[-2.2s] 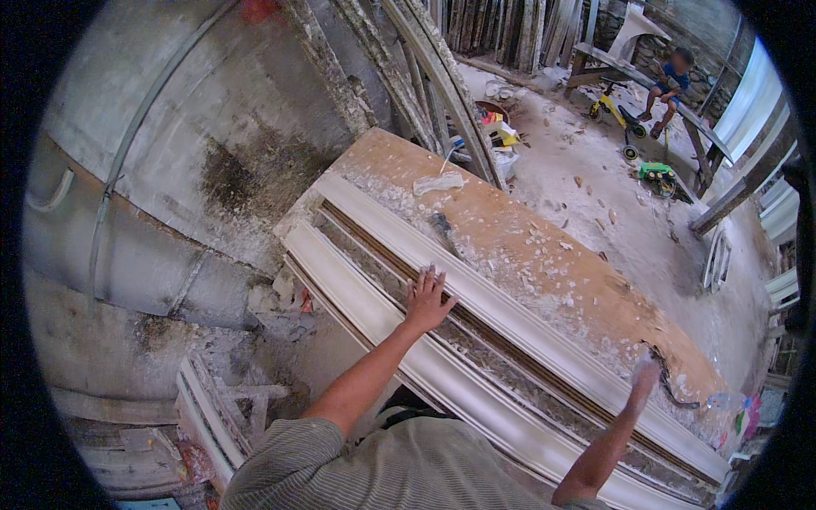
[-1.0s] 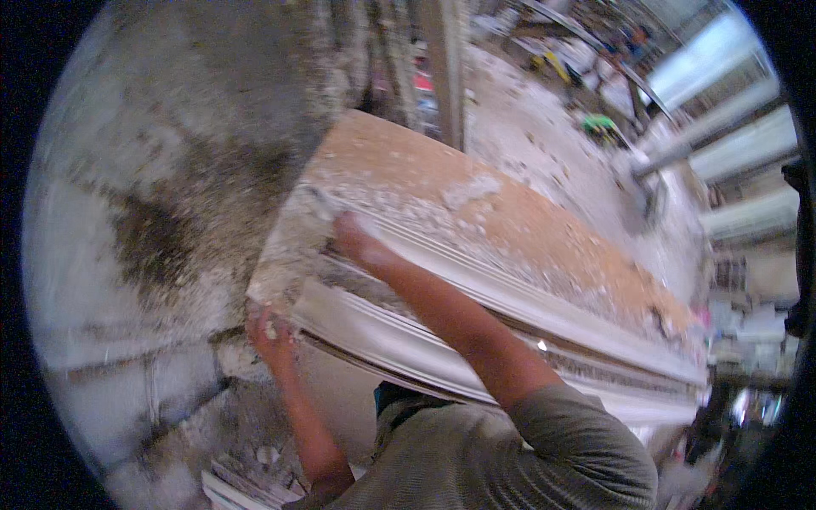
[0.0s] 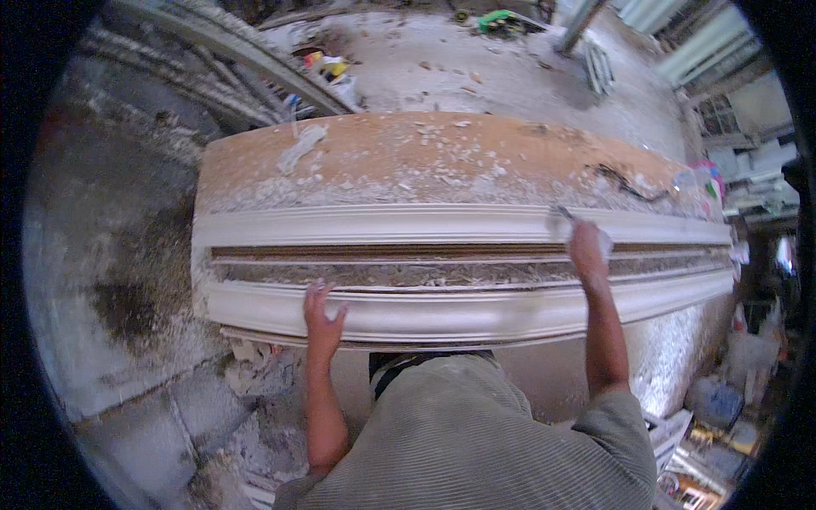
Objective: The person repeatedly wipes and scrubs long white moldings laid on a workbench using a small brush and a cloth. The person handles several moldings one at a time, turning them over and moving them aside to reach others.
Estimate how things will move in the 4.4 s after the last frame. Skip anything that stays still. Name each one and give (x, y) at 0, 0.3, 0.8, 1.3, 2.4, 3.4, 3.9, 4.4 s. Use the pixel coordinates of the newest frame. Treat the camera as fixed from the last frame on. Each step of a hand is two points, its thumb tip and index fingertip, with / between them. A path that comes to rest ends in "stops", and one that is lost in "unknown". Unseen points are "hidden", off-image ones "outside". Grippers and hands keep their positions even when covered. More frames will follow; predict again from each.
small brush: (565, 217) (534, 246) (252, 243) (226, 284) (615, 294) (371, 336) (204, 292) (490, 207)
small white cloth: (602, 242) (559, 245) (287, 244) (265, 287) (643, 314) (396, 338) (223, 306) (525, 232)
left hand: (340, 307)/(329, 288) (344, 322)/(323, 301) (330, 325)/(308, 306) (331, 339)/(322, 322) (369, 335)/(343, 314) (355, 376)/(352, 372) (325, 370)/(319, 366) (381, 337)/(376, 330)
right hand: (566, 233)/(568, 231) (545, 252)/(542, 243) (270, 244)/(273, 236) (250, 297)/(244, 287) (630, 306)/(628, 308) (390, 341)/(389, 330) (225, 298)/(228, 293) (500, 224)/(497, 218)

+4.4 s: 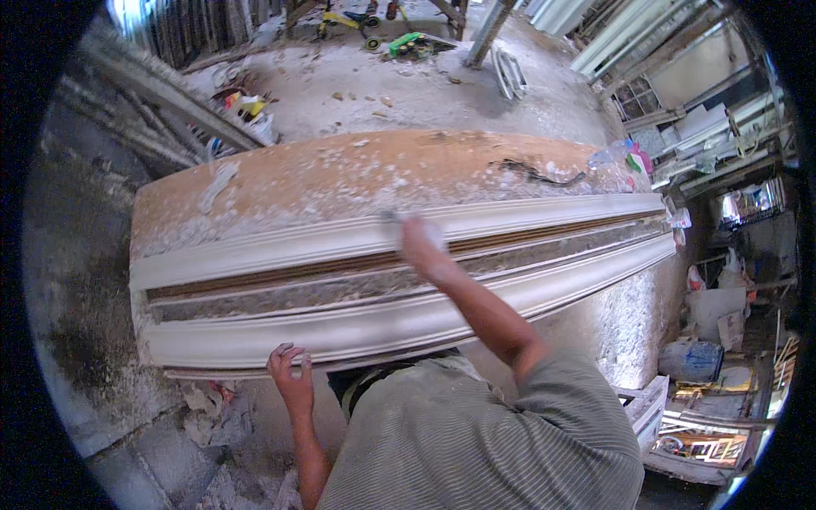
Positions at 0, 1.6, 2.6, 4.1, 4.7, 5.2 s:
small brush: (393, 217) (653, 199) (588, 216) (624, 253) (635, 251) (632, 255)
small white cloth: (433, 236) (665, 211) (614, 207) (647, 269) (658, 265) (680, 250)
left hand: (307, 359)/(301, 353) (549, 298)/(528, 297) (521, 303)/(504, 298) (460, 313)/(435, 310) (528, 297)/(504, 296) (511, 304)/(487, 300)
right hand: (407, 232)/(404, 228) (656, 199)/(654, 200) (610, 213)/(602, 210) (635, 261)/(634, 262) (648, 258)/(646, 259) (672, 248)/(673, 246)

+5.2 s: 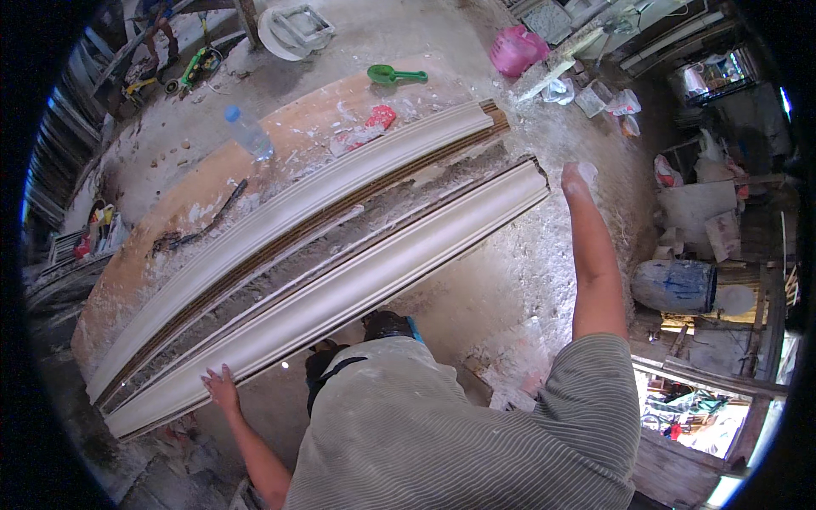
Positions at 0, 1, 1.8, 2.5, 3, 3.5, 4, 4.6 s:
small brush: (418, 244) (386, 276) (222, 380) (137, 272) stops
small white cloth: (587, 173) (406, 262) (223, 378) (223, 260) (285, 228) hidden hidden hidden
long white molding: (268, 219) (268, 219) (268, 219) (268, 219) (268, 219) (159, 359) (176, 376) (180, 375)
left hand: (228, 369)/(209, 368) (239, 376)/(224, 373) (216, 415)/(211, 413) (142, 351)/(145, 351) (140, 337)/(139, 343) (140, 367)/(137, 372) (167, 388)/(164, 394) (172, 387)/(185, 394)
right hand: (567, 174)/(572, 168) (396, 276)/(390, 271) (219, 384)/(220, 376) (224, 269)/(217, 255) (279, 239)/(272, 230) (311, 262)/(308, 249) (327, 297)/(335, 282) (330, 314)/(314, 300)

